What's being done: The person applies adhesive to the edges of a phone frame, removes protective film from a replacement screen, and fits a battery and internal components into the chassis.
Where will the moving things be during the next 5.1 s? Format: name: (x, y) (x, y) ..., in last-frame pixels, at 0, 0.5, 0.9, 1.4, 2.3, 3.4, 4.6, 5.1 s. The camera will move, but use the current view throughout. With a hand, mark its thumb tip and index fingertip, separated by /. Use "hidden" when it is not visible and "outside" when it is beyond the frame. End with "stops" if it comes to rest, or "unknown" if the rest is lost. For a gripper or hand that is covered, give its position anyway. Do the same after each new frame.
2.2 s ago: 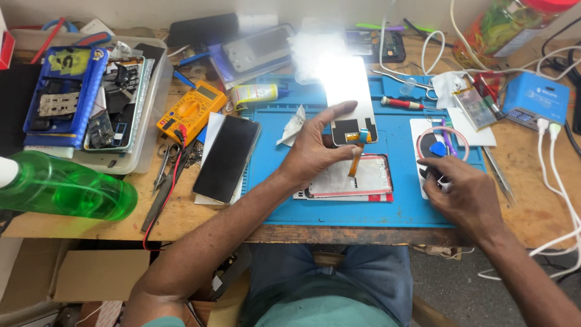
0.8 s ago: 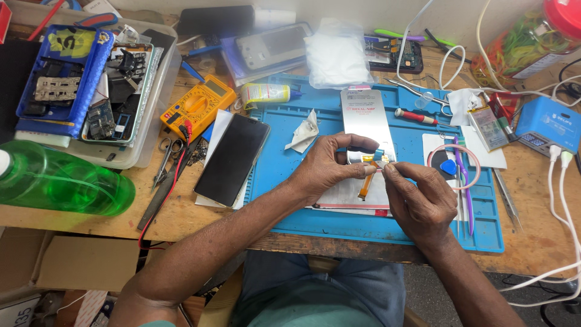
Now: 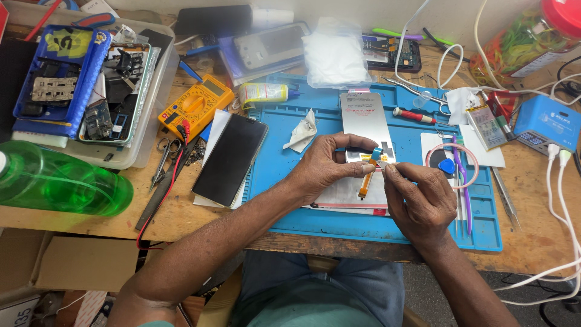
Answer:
replacement phone screen: (367, 127) (366, 128) (367, 129) (367, 128) (365, 128) (377, 124) (388, 131) (390, 133)
small protective film strip with blue tab: (377, 154) (376, 155) (378, 157) (378, 158) (377, 159) (456, 148) (500, 197) (500, 197)
left hand: (372, 170)/(375, 149) (370, 171)/(375, 149) (371, 174)/(376, 152) (371, 172)/(376, 151) (371, 174)/(375, 154) (371, 172)/(380, 162) (371, 172)/(368, 109) (373, 175)/(371, 112)
right hand: (386, 173)/(386, 169) (383, 173)/(385, 169) (385, 173)/(386, 168) (386, 176)/(387, 172) (383, 173)/(386, 166) (474, 156)/(471, 160) (388, 176)/(395, 150) (387, 176)/(392, 159)

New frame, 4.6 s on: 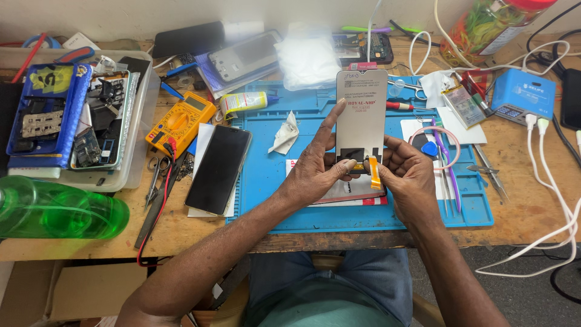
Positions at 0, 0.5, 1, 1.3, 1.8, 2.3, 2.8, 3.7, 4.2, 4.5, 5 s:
replacement phone screen: (361, 121) (363, 122) (367, 125) (370, 129) (365, 126) (364, 126) (366, 126) (350, 141) (353, 143) (352, 148) (371, 129)
left hand: (351, 162)/(338, 103) (353, 165)/(341, 105) (355, 168)/(343, 107) (357, 172)/(347, 110) (356, 168)/(342, 106) (355, 168)/(343, 106) (356, 170)/(345, 107) (338, 142)/(339, 125) (334, 143)/(333, 128) (336, 147)/(328, 115) (341, 161)/(343, 158)
right hand: (369, 164)/(373, 138) (368, 164)/(371, 148) (371, 160)/(374, 156) (378, 151)/(377, 157) (368, 161)/(369, 159) (368, 162)/(368, 165) (372, 164)/(377, 166) (368, 144)/(375, 120) (388, 167)/(376, 158) (378, 201)/(372, 166) (382, 187)/(387, 146)

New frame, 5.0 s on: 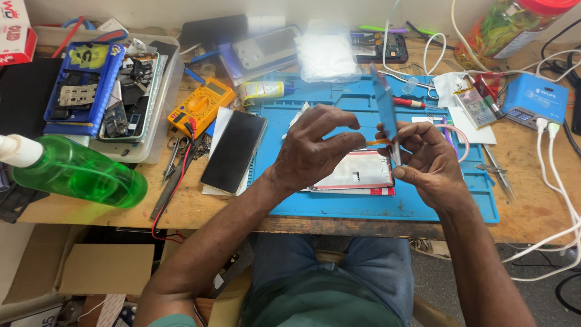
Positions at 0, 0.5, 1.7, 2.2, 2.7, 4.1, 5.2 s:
replacement phone screen: (387, 118) (442, 126) (388, 145) (386, 146) (372, 139) (364, 140) (363, 144)
phone frame chassis: (352, 171) (352, 171) (344, 135) (339, 135) (334, 132) (349, 149) hidden
left hand: (357, 146)/(360, 142) (316, 195)/(313, 130) (334, 147)/(329, 83) (334, 145)/(326, 83) (339, 147)/(330, 85) (338, 147)/(333, 97) (329, 144)/(330, 97)
right hand: (394, 173)/(400, 136) (424, 182)/(430, 138) (398, 188)/(412, 141) (396, 188)/(410, 142) (387, 185)/(399, 137) (387, 188)/(390, 141) (397, 175)/(395, 144)

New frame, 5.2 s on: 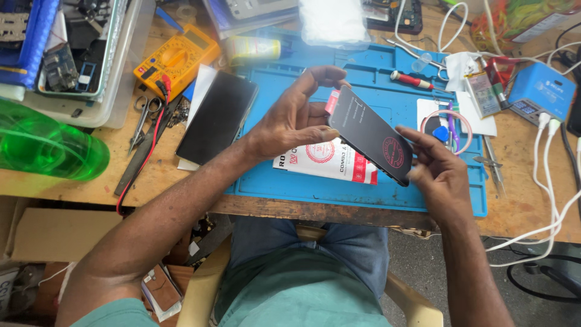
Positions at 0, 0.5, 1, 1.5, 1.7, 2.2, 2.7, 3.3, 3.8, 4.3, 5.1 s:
replacement phone screen: (370, 134) (381, 86) (384, 89) (375, 113) (380, 125) (387, 138) (388, 142) (386, 146) (376, 131) (341, 124) (340, 133)
phone frame chassis: hidden hidden hidden hidden hidden (401, 107) (406, 109) (412, 112) (406, 79) (372, 79) (369, 95)
left hand: (333, 134)/(339, 73) (341, 99)/(335, 71) (362, 142)/(360, 127) (361, 117)/(361, 105) (366, 125)/(370, 109) (386, 111)/(392, 96) (398, 112)/(394, 105) (389, 116)/(397, 100) (379, 76)/(385, 68) (351, 67)/(354, 76) (354, 79)/(350, 89)
right hand: (401, 171)/(403, 136) (402, 141)/(404, 122) (384, 146)/(393, 121) (383, 148)/(387, 129) (399, 138)/(407, 115) (414, 126)/(427, 107) (420, 126)/(431, 108) (415, 127)/(412, 127) (405, 101)/(409, 88) (370, 104)/(369, 81) (375, 113)/(376, 98)

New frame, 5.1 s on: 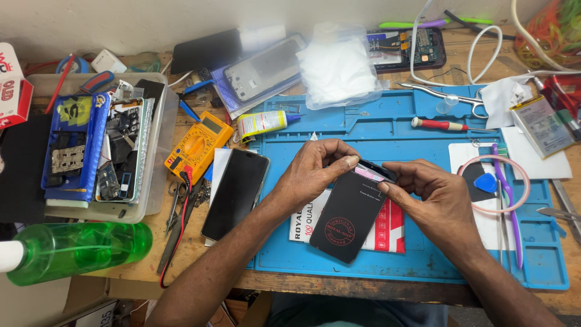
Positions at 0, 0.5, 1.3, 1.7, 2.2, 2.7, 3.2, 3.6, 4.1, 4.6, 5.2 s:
phone frame chassis: (377, 171) (363, 194) (337, 240) (344, 237) (325, 236) (322, 234) (327, 240) (324, 243) (322, 244) stops
left hand: (356, 161)/(356, 164) (353, 156)/(355, 163) (310, 258)/(312, 223) (312, 254)/(308, 208) (308, 255)/(303, 220) (306, 254)/(300, 217) (307, 254)/(296, 215) (306, 256)/(297, 217) stops
right hand: (385, 190)/(386, 171) (393, 175)/(389, 161) (363, 267)/(352, 244) (379, 268)/(378, 215) (336, 231)/(329, 214) (333, 224)/(328, 210) (338, 227)/(316, 215) (334, 229)/(327, 220) (333, 225)/(329, 216) (334, 232)/(320, 222) (337, 232)/(321, 220)

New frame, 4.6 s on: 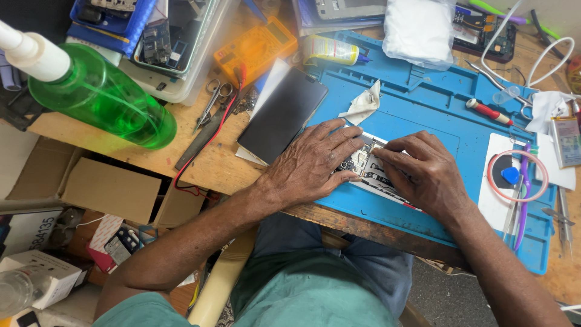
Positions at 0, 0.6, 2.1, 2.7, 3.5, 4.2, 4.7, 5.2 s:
phone frame chassis: (373, 167) (374, 167) (378, 175) (388, 176) (392, 175) (391, 168) (384, 169) (385, 172)
left hand: (355, 179)/(359, 141) (356, 178)/(361, 142) (366, 179)/(377, 150) (382, 202)/(394, 157) (362, 179)/(380, 143) (364, 188)/(381, 153) (364, 177)/(385, 151) (371, 185)/(388, 157)
right hand: (382, 166)/(376, 152) (384, 168)/(376, 151) (397, 163)/(393, 154) (404, 170)/(400, 155) (399, 196)/(400, 159) (386, 201)/(404, 162) (367, 197)/(395, 162) (388, 193)/(400, 169)

